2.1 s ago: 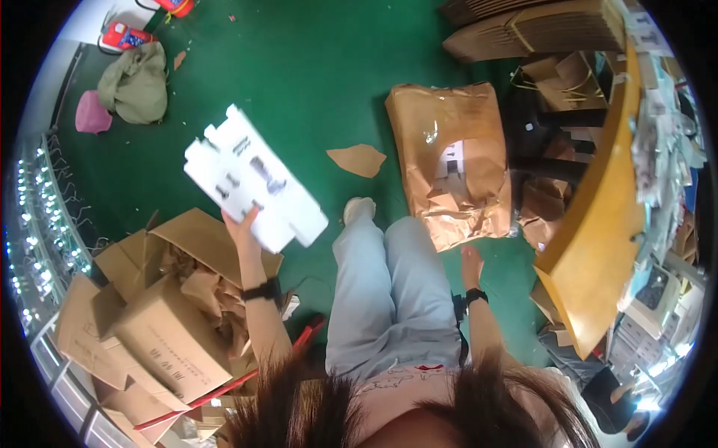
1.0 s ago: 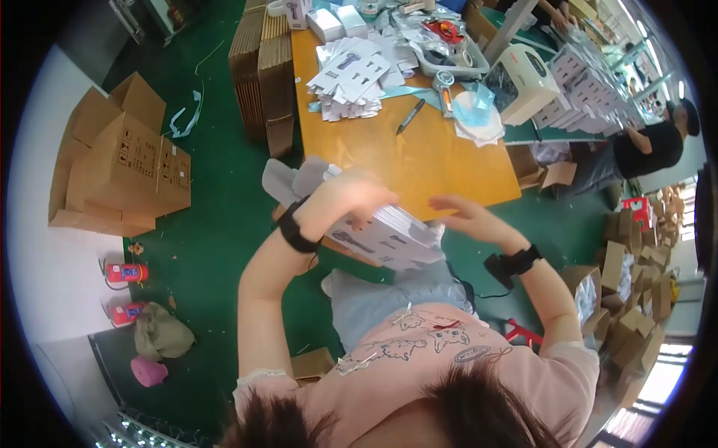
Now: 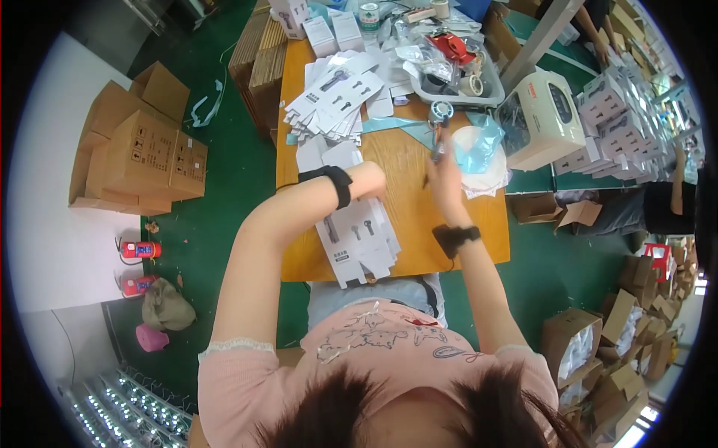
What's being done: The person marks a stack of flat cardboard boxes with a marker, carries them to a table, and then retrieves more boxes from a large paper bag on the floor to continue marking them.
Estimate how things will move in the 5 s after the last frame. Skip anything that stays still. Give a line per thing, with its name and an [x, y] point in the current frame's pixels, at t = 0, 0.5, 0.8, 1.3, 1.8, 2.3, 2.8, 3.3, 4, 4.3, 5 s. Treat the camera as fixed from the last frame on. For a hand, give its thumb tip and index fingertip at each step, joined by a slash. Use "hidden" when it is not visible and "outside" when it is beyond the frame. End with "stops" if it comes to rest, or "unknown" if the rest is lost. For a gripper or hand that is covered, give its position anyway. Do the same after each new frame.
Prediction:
black marker: [434, 160] [460, 197] [415, 199] [413, 219] [417, 216] [413, 212] [411, 236] [451, 231] [451, 224] [410, 195] [408, 195]
flat white printed box: hidden [355, 206] [356, 208] [358, 219] [361, 221] [361, 222] [353, 214] [348, 218] [454, 189] stops
left hand: [372, 200]/[378, 201] [345, 207]/[337, 182] [348, 236]/[332, 222] [344, 246]/[331, 231] [345, 248]/[334, 234] [347, 247]/[336, 235] [342, 232]/[329, 224] [340, 236]/[326, 227] [345, 240]/[332, 230] stops
right hand: [431, 161]/[444, 137] [440, 188]/[445, 176] [390, 197]/[391, 183] [380, 209]/[384, 204] [384, 205]/[387, 211] [385, 206]/[387, 212] [381, 236]/[385, 239] [425, 221]/[424, 227] [420, 208]/[420, 211] [378, 192]/[379, 199] [375, 192]/[377, 197]

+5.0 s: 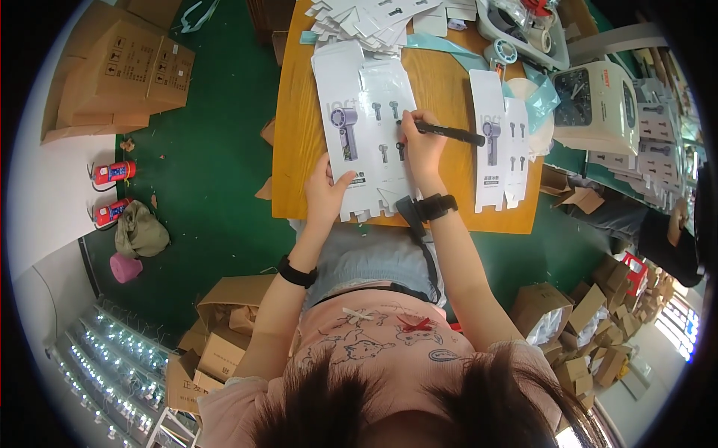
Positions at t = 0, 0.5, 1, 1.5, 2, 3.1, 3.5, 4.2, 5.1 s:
black marker: [445, 131] [438, 191] [473, 192] [554, 246] [449, 132] [441, 179] [510, 204] [468, 147] [459, 158]
flat white printed box: [366, 129] [368, 132] [377, 135] [503, 121] [492, 116] stops
flat white printed box: hidden hidden hidden [372, 128] [370, 136] [366, 128] [366, 138] [510, 134] [510, 134]
left hand: [354, 173]/[342, 159] [354, 173]/[339, 161] [342, 167]/[330, 157] [436, 160]/[411, 132] [358, 177]/[344, 164] [359, 167]/[343, 159] [381, 176]/[362, 165] [361, 180]/[344, 164] [361, 181]/[347, 168]
right hand: [404, 116]/[406, 123] [398, 177]/[400, 180] [434, 171]/[433, 177] [552, 215]/[545, 217] [410, 119]/[410, 124] [404, 166]/[406, 167] [485, 174]/[482, 179] [429, 129]/[427, 135] [420, 140]/[418, 146]

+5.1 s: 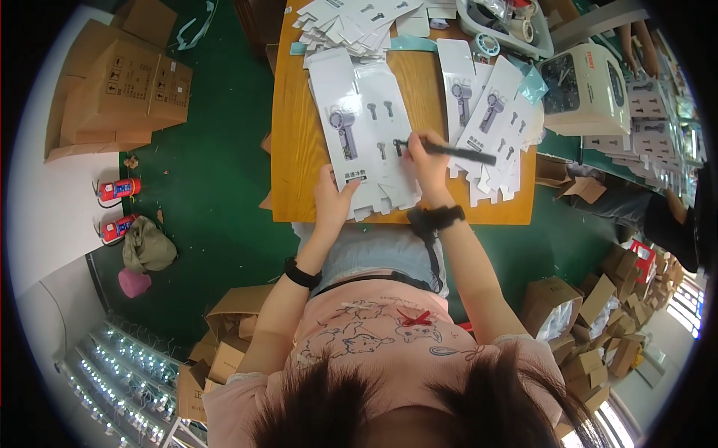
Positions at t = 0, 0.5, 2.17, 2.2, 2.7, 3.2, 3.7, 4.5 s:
black marker: [449, 151] [434, 181] [430, 131] [430, 131] [431, 173] [498, 194] [501, 203] [434, 128]
flat white printed box: [366, 132] [362, 130] [488, 98] [488, 98] [488, 98] [488, 98] hidden hidden
flat white printed box: hidden hidden [361, 136] [361, 136] [358, 129] [365, 123] [491, 119] [491, 119]
left hand: [356, 181]/[341, 169] [355, 177]/[340, 167] [356, 177]/[331, 167] [357, 177]/[332, 167] [358, 165]/[331, 156] [370, 171]/[343, 153] [351, 151]/[330, 138] [347, 182]/[338, 176]
right hand: [410, 137]/[408, 143] [397, 167]/[399, 167] [395, 120]/[397, 125] [395, 120]/[397, 125] [395, 161]/[398, 163] [471, 163]/[468, 168] [483, 161]/[479, 160] [398, 115]/[399, 123]

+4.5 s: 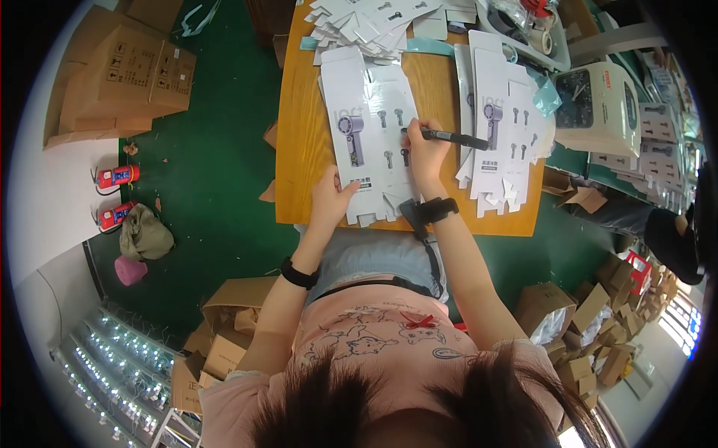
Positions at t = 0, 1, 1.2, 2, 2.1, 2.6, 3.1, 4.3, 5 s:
black marker: [448, 137] [438, 180] [491, 192] [452, 137] [451, 137] [449, 134] [446, 184] [475, 150] [442, 131]
flat white printed box: [374, 137] [372, 128] [377, 131] [498, 126] [498, 126] [498, 126] [498, 126] hidden hidden
flat white printed box: hidden hidden hidden [374, 136] [375, 136] [374, 136] [371, 129] [504, 118] [504, 118]
left hand: [354, 184]/[345, 177] [357, 174]/[345, 170] [368, 178]/[355, 172] [354, 189]/[344, 170] [354, 190]/[344, 172] [355, 189]/[343, 170] [356, 181]/[344, 165] [357, 184]/[344, 162] [355, 190]/[342, 167]
right hand: [412, 121]/[412, 128] [404, 166]/[406, 168] [461, 168]/[462, 171] [418, 122]/[418, 129] [414, 121]/[414, 128] [413, 120]/[413, 126] [407, 168]/[409, 172] [439, 131]/[437, 137] [410, 122]/[410, 128]

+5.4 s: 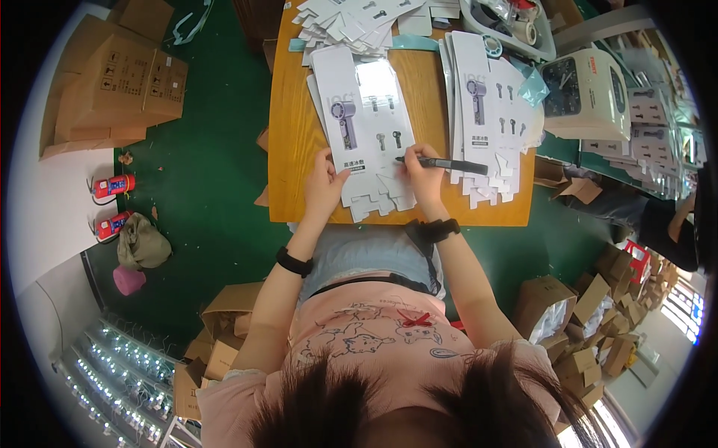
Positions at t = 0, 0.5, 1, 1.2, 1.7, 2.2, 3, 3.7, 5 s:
black marker: [444, 164] [430, 168] [545, 237] [508, 203] [499, 170] [431, 123] [429, 176] [546, 221] [446, 133]
flat white printed box: [365, 124] [366, 125] [481, 121] [490, 124] [495, 122] stops
flat white printed box: hidden hidden [369, 122] [369, 122] [358, 130] [359, 130] [362, 131] [450, 106] [444, 111]
left hand: [348, 172]/[335, 151] [350, 173]/[335, 152] [432, 171]/[420, 144] [357, 159]/[338, 137] [339, 177]/[329, 174] [342, 179]/[331, 177] [341, 178]/[329, 176] [412, 154]/[402, 138] [346, 180]/[334, 172]
right hand: [408, 150]/[408, 155] [398, 157]/[400, 161] [537, 199]/[532, 203] [480, 170]/[476, 174] [467, 145]/[462, 149] [394, 113]/[396, 119] [392, 168]/[394, 170] [537, 191]/[532, 194] [405, 122]/[404, 128]

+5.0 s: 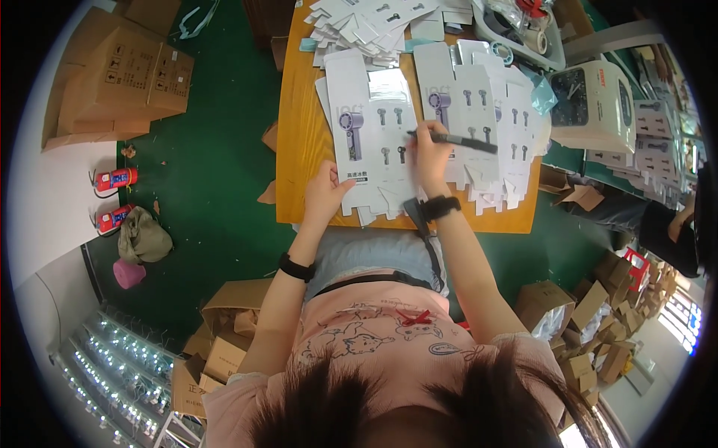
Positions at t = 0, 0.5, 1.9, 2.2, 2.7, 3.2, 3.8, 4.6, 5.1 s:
black marker: [454, 140] [429, 174] [420, 178] [465, 176] [511, 172] [399, 197] [394, 238] [528, 126] [525, 108]
flat white printed box: [372, 134] [371, 137] [377, 143] [433, 136] [516, 126] [542, 160] stops
left hand: [353, 183]/[340, 175] [351, 180]/[336, 171] [354, 161]/[338, 138] [406, 145]/[392, 115] [315, 34]/[338, 27] [301, 22]/[307, 20] [298, 5]/[305, 2] [468, 218]/[455, 182] [456, 219]/[453, 187]
right hand: [414, 128]/[413, 134] [394, 172]/[398, 175] [411, 158]/[422, 140] [449, 148]/[465, 128] [505, 137]/[517, 125] [343, 190]/[344, 163] [346, 221]/[354, 181] [520, 87]/[511, 83] [502, 67]/[487, 47]

